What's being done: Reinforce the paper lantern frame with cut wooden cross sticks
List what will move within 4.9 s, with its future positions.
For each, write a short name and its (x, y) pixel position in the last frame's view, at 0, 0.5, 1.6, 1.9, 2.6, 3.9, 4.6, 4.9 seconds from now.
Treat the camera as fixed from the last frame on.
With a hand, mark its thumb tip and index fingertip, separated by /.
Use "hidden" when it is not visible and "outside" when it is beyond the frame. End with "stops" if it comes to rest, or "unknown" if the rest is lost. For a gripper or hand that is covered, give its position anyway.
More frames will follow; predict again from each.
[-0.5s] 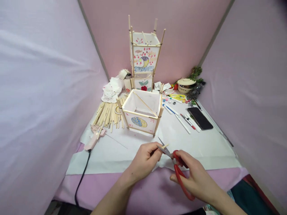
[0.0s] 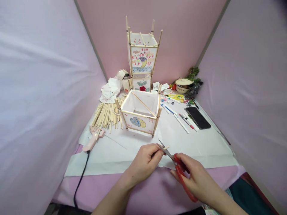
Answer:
red-handled scissors: (178, 166) (180, 168) (183, 172) (184, 174) (193, 179) (197, 174) (192, 170) (197, 173)
thin wooden stick: (155, 155) (147, 160) (157, 164) (158, 163) (146, 190) (156, 178) (164, 157) (161, 183)
left hand: (162, 150)/(164, 160) (161, 150)/(165, 151) (163, 161)/(165, 169) (165, 159)/(166, 166) (172, 165)/(171, 175) (181, 151)/(178, 159) (175, 150)/(175, 158) (185, 159)/(179, 165)

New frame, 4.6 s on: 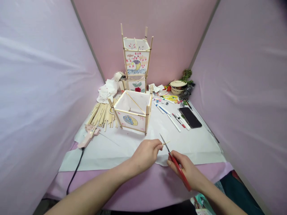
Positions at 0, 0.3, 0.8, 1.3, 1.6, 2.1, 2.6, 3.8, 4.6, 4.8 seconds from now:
red-handled scissors: (175, 162) (180, 166) (176, 163) (178, 162) (182, 164) (180, 164) (186, 158) (175, 133) stops
thin wooden stick: (152, 152) (144, 173) (151, 149) (152, 149) (147, 170) (150, 162) (148, 172) (142, 147) (131, 146) (130, 148)
left hand: (162, 146)/(162, 153) (167, 152)/(163, 157) (162, 144)/(162, 152) (163, 141)/(163, 148) (167, 145)/(164, 154) (166, 146)/(165, 154) (161, 143)/(160, 147) (152, 145)/(150, 151) (148, 144)/(146, 146) (148, 145)/(145, 146)
right hand: (167, 160)/(174, 165) (172, 166)/(178, 169) (170, 163)/(178, 167) (171, 162)/(179, 166) (174, 165)/(183, 170) (173, 164)/(181, 170) (180, 159)/(188, 161) (157, 144)/(156, 146) stops

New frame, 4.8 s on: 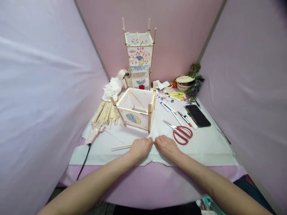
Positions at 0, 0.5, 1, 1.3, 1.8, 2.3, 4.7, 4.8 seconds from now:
red-handled scissors: (180, 133) (180, 133) (176, 133) (173, 159) (168, 168) (167, 169) (183, 150) (176, 150)
thin wooden stick: (134, 146) (134, 146) (146, 152) (145, 153) (145, 157) (146, 159) (163, 132) (156, 135)
left hand: (151, 143)/(149, 144) (152, 143)/(149, 144) (155, 143)/(157, 147) (154, 144)/(158, 146) (154, 149)/(158, 153) (154, 152)/(154, 162) (165, 135)/(158, 141) (162, 130)/(161, 138)
right hand: (159, 142)/(159, 145) (167, 137)/(166, 130) (178, 136)/(180, 135) (171, 168)/(171, 152) (165, 177)/(169, 162) (164, 174)/(171, 168) (173, 153)/(179, 154) (171, 151)/(177, 154)

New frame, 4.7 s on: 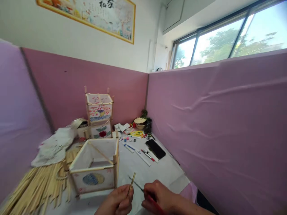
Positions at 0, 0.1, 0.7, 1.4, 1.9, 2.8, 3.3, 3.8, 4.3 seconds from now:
red-handled scissors: (148, 196) (146, 200) (147, 213) (147, 213) (153, 214) outside outside (144, 171) (143, 172)
thin wooden stick: (130, 186) (125, 193) outside (116, 213) outside outside outside outside outside
left hand: (132, 188)/(127, 201) (130, 184)/(130, 195) (124, 201)/(127, 213) (122, 202)/(125, 211) (129, 202)/(130, 213) (133, 201)/(134, 214) (124, 209)/outside (124, 202)/(128, 212) (124, 205)/outside
right hand: (145, 208)/(150, 206) (143, 207)/(148, 206) outside outside outside outside outside (144, 176)/(144, 169) (142, 175)/(145, 173)

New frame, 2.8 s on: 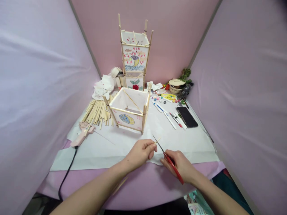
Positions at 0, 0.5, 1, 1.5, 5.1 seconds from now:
red-handled scissors: (169, 160) (173, 160) (167, 128) (166, 130) (167, 137)
thin wooden stick: (136, 165) (136, 176) (131, 165) (135, 154) hidden
left hand: (157, 144)/(156, 152) (149, 146)/(145, 153) (149, 141)/(151, 148) (149, 143)/(150, 150) unknown
right hand: (162, 161)/(171, 164) (167, 163)/(175, 164) (168, 132)/(169, 126) (166, 130)/(169, 129) unknown

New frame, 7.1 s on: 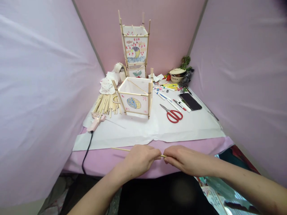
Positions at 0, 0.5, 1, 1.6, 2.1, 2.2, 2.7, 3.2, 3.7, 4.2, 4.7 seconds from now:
thin wooden stick: (137, 152) (137, 167) (136, 191) (133, 156) (152, 141) (155, 141) (154, 136) (155, 135) (138, 151) (143, 149) (146, 145)
left hand: (157, 156)/(155, 160) (159, 179)/(155, 186) (166, 203)/outside (154, 147)/(153, 151) (153, 143)/(156, 134) (153, 143)/(155, 131) (158, 140)/(156, 130) (157, 135)/(158, 141) (159, 141)/(160, 148) (152, 125)/(156, 131) (147, 118)/(142, 127)
right hand: (165, 159)/(168, 165) (171, 185)/(188, 197) unknown

